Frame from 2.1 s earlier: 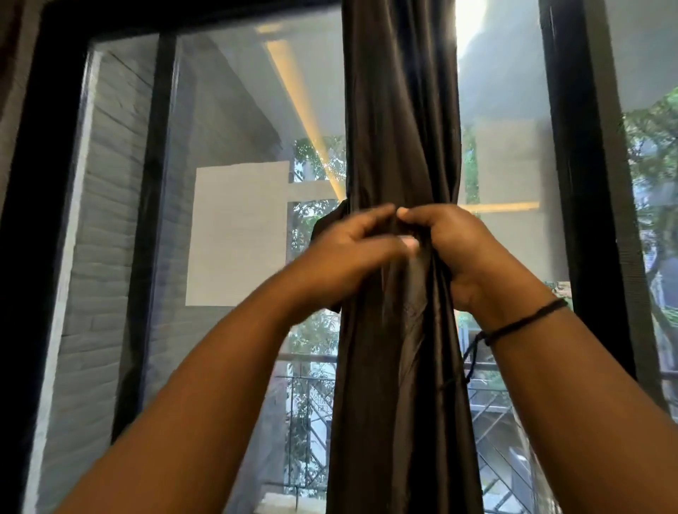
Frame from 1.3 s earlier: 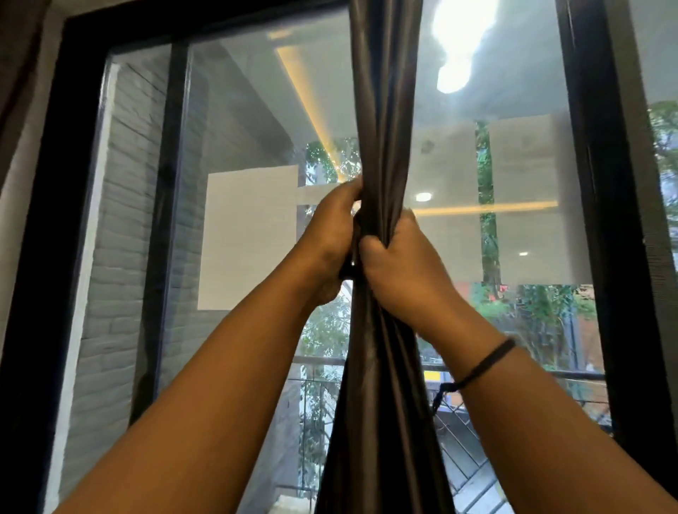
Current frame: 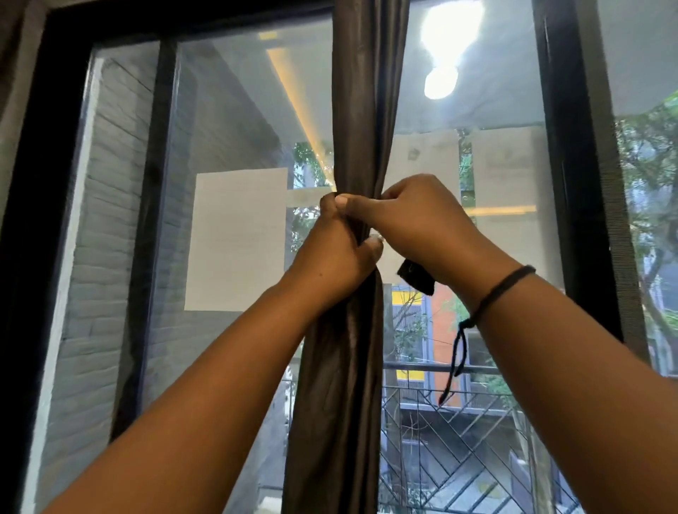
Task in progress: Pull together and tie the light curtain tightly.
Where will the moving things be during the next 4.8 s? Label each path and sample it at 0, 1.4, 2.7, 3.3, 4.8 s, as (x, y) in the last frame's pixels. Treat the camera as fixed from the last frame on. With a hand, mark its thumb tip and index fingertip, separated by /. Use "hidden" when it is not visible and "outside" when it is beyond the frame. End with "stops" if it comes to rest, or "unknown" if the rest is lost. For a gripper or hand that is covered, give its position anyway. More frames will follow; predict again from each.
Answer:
dark brown curtain: (352, 254) (378, 268) (369, 242) (378, 236) (389, 266)
dark brown tieback strap: (411, 270) (482, 159) (365, 180) (358, 175) (386, 215)
left hand: (384, 234)/(356, 199) (424, 167)/(475, 168) (379, 176)/(377, 126) (369, 185)/(344, 152) (392, 224)/(373, 214)
right hand: (337, 194)/(386, 217) (399, 196)/(385, 192) (378, 186)/(375, 115) (380, 196)/(396, 197) (412, 232)/(390, 235)

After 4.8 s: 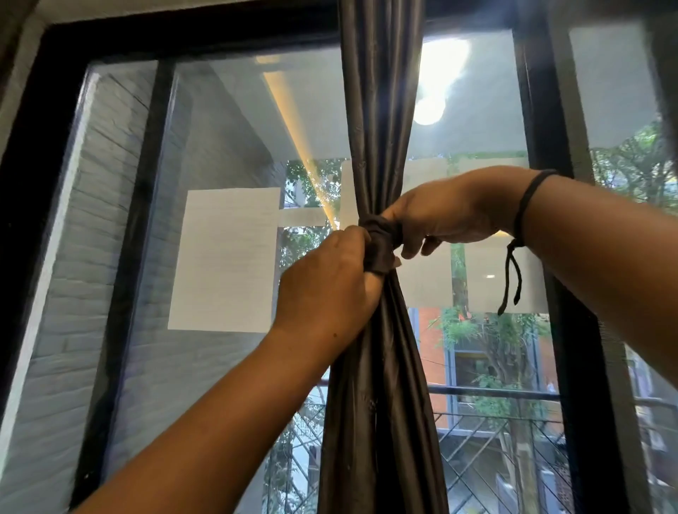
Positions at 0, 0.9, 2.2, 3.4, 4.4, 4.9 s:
dark brown curtain: (381, 291) (376, 278) (348, 496) outside (382, 235) (436, 245)
dark brown tieback strap: (379, 242) (375, 244) (430, 220) stops
left hand: (385, 250)/(366, 239) (395, 303)/(363, 328) (326, 435)/(338, 446) outside (331, 151)/(339, 153) (415, 161)/(389, 170)
right hand: (404, 257)/(383, 261) (388, 200)/(382, 208) outside/(360, 490) outside (445, 152)/(434, 170) (442, 137)/(423, 171)

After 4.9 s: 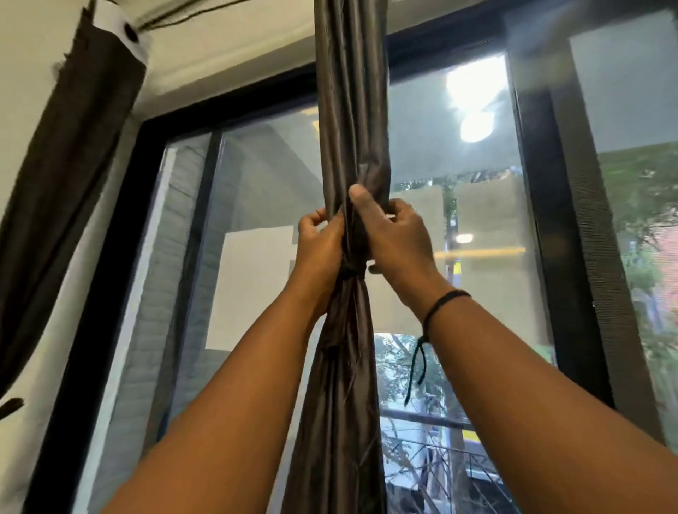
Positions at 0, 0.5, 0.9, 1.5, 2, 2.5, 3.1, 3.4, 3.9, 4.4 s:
left hand: (351, 206)/(340, 213) (392, 325)/(353, 270) (642, 436)/(540, 331) unknown
right hand: (355, 187)/(359, 213) (411, 334)/(436, 291) outside unknown

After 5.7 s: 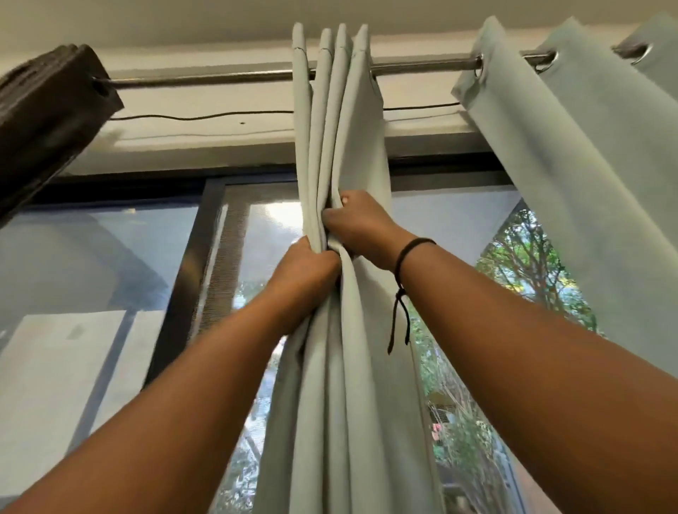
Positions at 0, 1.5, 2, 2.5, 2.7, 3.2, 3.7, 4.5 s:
light grey-green curtain: (339, 281) hidden hidden outside outside hidden outside outside

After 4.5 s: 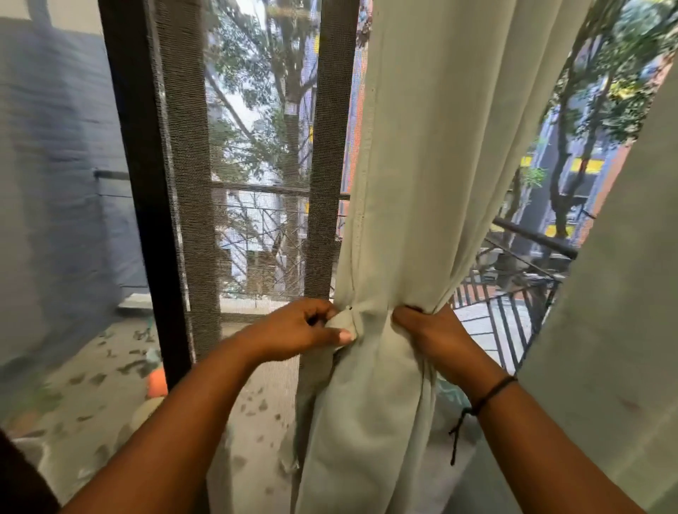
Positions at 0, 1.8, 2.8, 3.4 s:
light grey-green curtain: (403, 254) (381, 254) (393, 254) (384, 252)
light grey-green tieback strap: (316, 371) (415, 424) (448, 436) (426, 413)
right hand: (387, 311)/(393, 298) (370, 331)/(383, 310) (396, 334)/(396, 306) (386, 341)/(375, 358)

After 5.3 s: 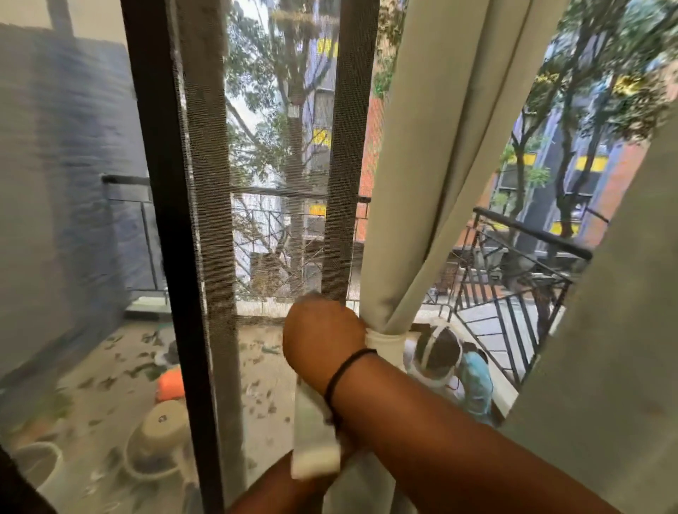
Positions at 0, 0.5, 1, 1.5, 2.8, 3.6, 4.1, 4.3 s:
light grey-green curtain: (408, 254) (391, 263) (415, 277) (421, 293) (481, 366) (583, 353) (427, 304) (413, 302)
light grey-green tieback strap: (318, 419) (342, 355) (441, 373) (435, 380) outside outside (435, 496) (384, 461)
right hand: (306, 324)/(309, 301) (434, 405)/(437, 415) (470, 380)/(454, 352) (438, 358)/(443, 387) outside outside outside/(396, 504) (380, 464)/(389, 453)

